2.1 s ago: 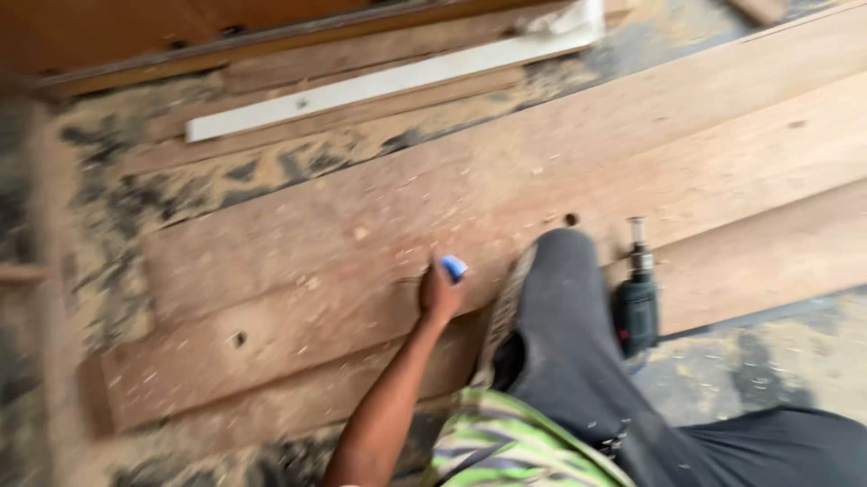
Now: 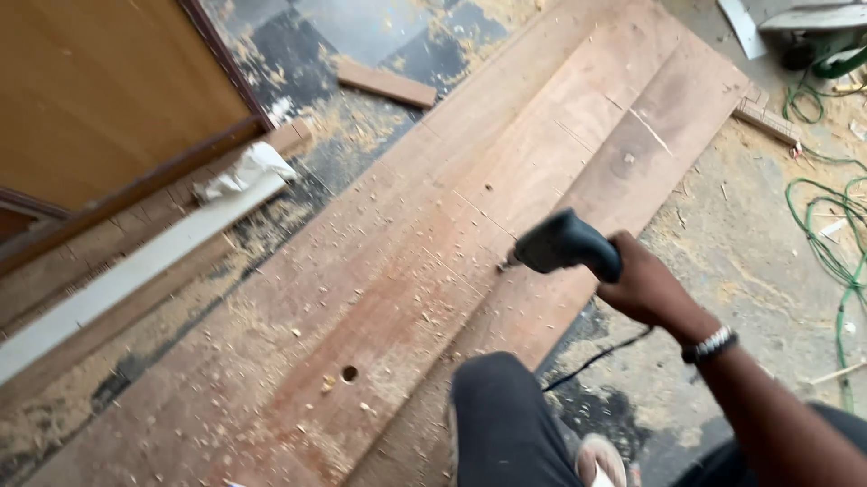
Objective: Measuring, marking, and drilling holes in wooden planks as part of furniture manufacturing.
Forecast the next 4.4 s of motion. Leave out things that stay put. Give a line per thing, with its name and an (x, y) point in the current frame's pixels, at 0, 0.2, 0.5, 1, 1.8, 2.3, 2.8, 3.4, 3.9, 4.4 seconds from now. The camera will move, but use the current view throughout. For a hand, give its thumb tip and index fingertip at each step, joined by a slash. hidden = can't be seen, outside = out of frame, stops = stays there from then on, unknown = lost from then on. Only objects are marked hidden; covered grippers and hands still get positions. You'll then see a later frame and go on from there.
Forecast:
dark green corded electric drill: (555, 243) (546, 239) (512, 227) (537, 217) (663, 94) (665, 5) (700, 64) (639, 180) (684, 135) (696, 144)
blue tape measure: hidden outside (306, 449) (446, 367) (405, 296) (407, 293) (391, 313) (499, 198) (601, 104) (611, 181)
right hand: (596, 289)/(606, 256) (569, 269)/(578, 240) (542, 221)/(522, 187) (559, 209)/(556, 174) (683, 158)/(674, 118) (682, 67)/(676, 33) (711, 101)/(700, 100) (644, 216)/(639, 203) (658, 191)/(649, 158) (725, 137)/(715, 132)

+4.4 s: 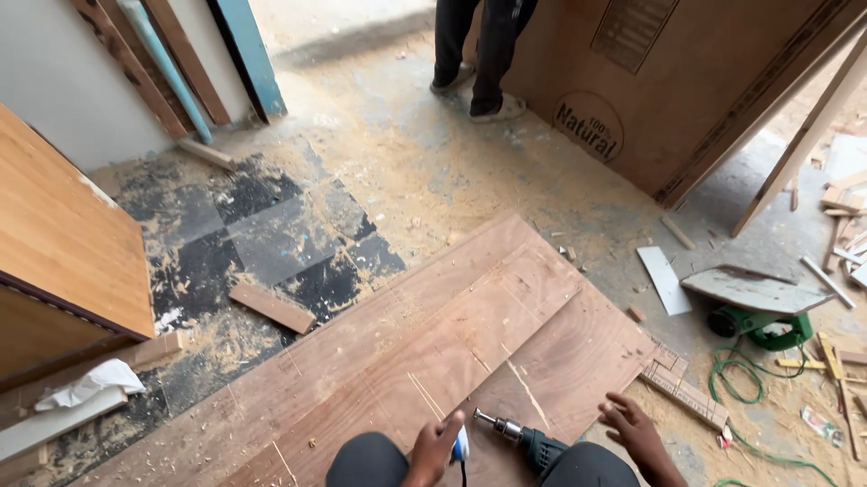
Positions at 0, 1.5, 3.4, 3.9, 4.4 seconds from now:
blue tape measure: (459, 444) (490, 403) (335, 427) outside outside
left hand: (465, 415)/(457, 440) (420, 336)/(414, 340) (341, 393)/(354, 386) outside (324, 413)/(321, 412)
right hand: (601, 410)/(603, 397) (485, 408)/(496, 423) unknown

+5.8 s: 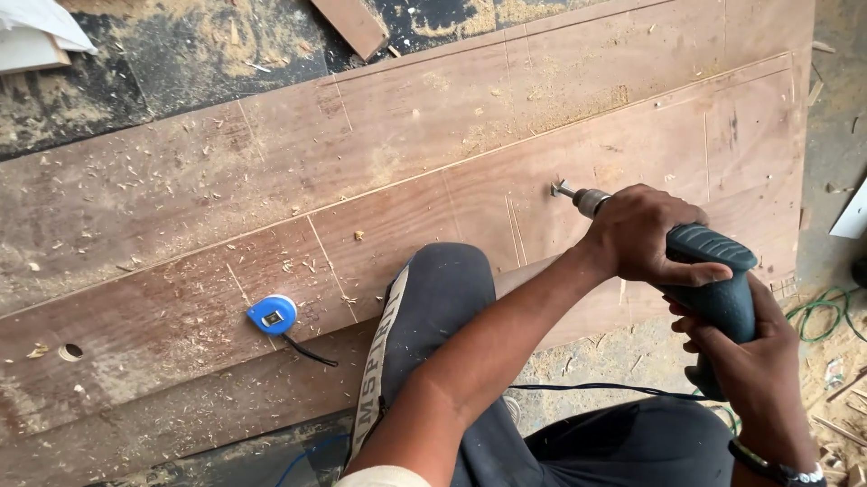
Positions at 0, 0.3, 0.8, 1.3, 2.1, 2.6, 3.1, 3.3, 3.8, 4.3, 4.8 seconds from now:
dark green corded electric drill: (694, 260) (695, 252) (695, 243) (720, 221) (697, 222) (698, 204) (677, 210) stops
left hand: (725, 281)/(697, 243) (731, 273)/(699, 234) (713, 259)/(696, 233) (827, 178)/(770, 150) (729, 138)/(699, 170) (632, 309)/(601, 280) (659, 416)/(629, 442) (657, 413)/(624, 440) (650, 405)/(620, 433) (645, 407)/(615, 433) (644, 404)/(613, 430)
right hand: (689, 323)/(710, 273) (701, 319)/(723, 266) (698, 304)/(730, 249) (683, 242)/(716, 212) (673, 252)/(716, 191) (675, 245)/(722, 194) (660, 248)/(707, 195) stops

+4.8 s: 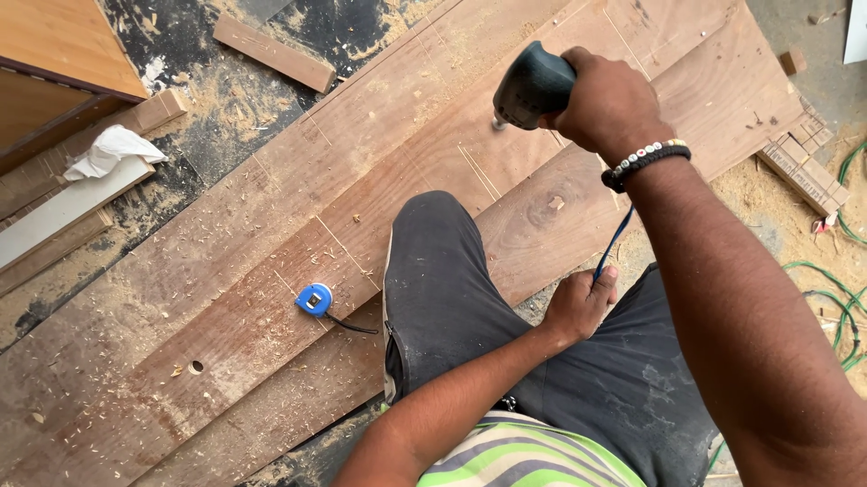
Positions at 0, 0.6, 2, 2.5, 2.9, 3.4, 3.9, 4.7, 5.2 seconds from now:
dark green corded electric drill: (534, 85) (532, 80) (556, 85) (559, 88) (538, 82) (537, 92) (525, 102) (528, 85) (576, 97)
left hand: (614, 267)/(606, 306) (506, 81)/(484, 72) (552, 45)/(553, 57) (555, 48)/(554, 60) (620, 251)/(622, 272) (632, 258)/(626, 297) (624, 258)/(622, 294) (533, 41)/(538, 56) (569, 50)/(574, 66)
right hand: (547, 126)/(565, 64) (543, 123)/(559, 64) (552, 126)/(571, 64) (539, 131)/(573, 76) (544, 121)/(571, 71) (541, 134)/(568, 75) (529, 143)/(549, 88) (516, 124)/(544, 69) (559, 142)/(586, 91)

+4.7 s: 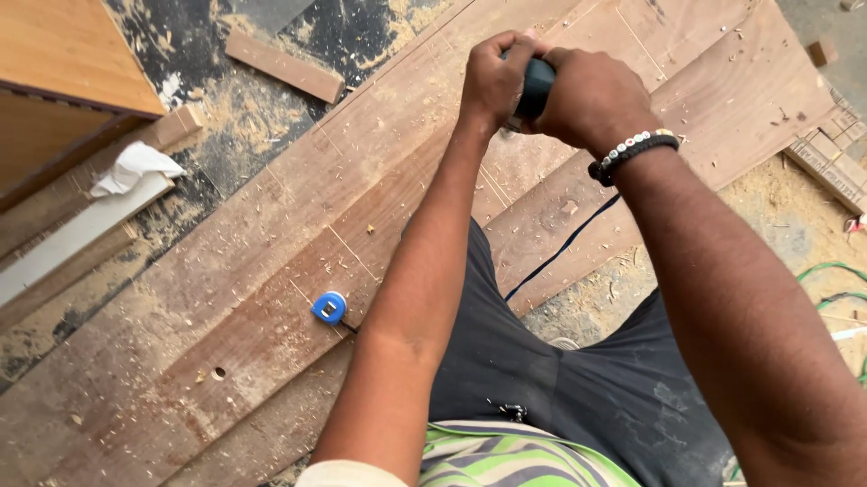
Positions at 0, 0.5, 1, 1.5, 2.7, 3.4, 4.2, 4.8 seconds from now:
dark green corded electric drill: (534, 88) (583, 98) (564, 110) (531, 100) (524, 105) (515, 98) (562, 106) (533, 124)
left hand: (538, 43)/(543, 58) (575, 51)/(581, 66) (556, 68)/(555, 83) (516, 54)/(525, 68) (627, 276)/(633, 298) (617, 266)/(619, 297) (628, 290)/(622, 307) (636, 301)/(623, 302)
right hand: (521, 129)/(550, 72) (567, 145)/(594, 92) (549, 154)/(574, 98) (526, 140)/(550, 91) (526, 146)/(539, 93) (523, 133)/(538, 92) (565, 153)/(594, 100) (535, 163)/(551, 110)

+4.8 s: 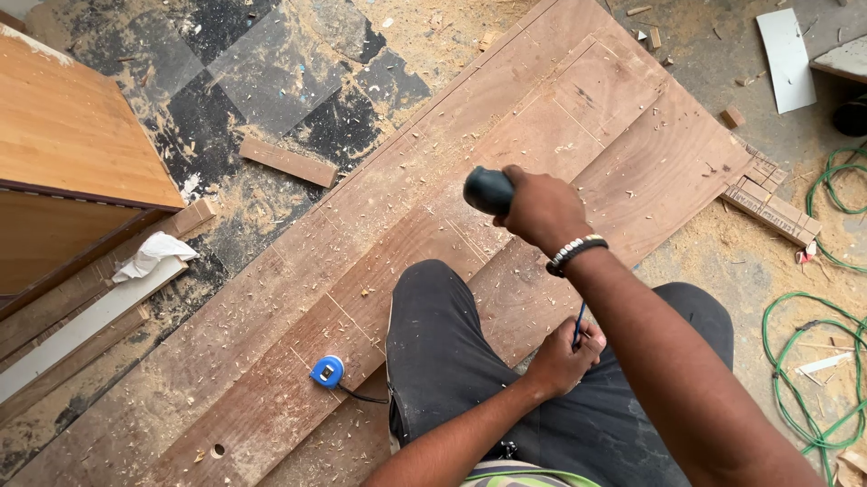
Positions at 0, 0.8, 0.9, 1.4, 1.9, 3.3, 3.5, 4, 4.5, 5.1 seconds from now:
dark green corded electric drill: (489, 192) (481, 167) (489, 164) (517, 177) (520, 181) (467, 179) (459, 176) (475, 168) (510, 182) (500, 180)
left hand: (603, 337)/(595, 339) (583, 327)/(577, 330) (583, 329)/(577, 331) (590, 334)/(583, 337) (592, 330)/(583, 336) (580, 310)/(578, 306) (581, 308)/(577, 304) (573, 309)/(570, 304) (567, 320)/(563, 318) (551, 294)/(553, 297)
right hand: (495, 223)/(503, 180) (492, 194)/(500, 158) (498, 194)/(509, 155) (524, 212)/(546, 170) (526, 214)/(551, 173) (479, 206)/(487, 169) (472, 204)/(478, 167) (483, 194)/(496, 157) (519, 212)/(534, 187) (510, 210)/(525, 171)

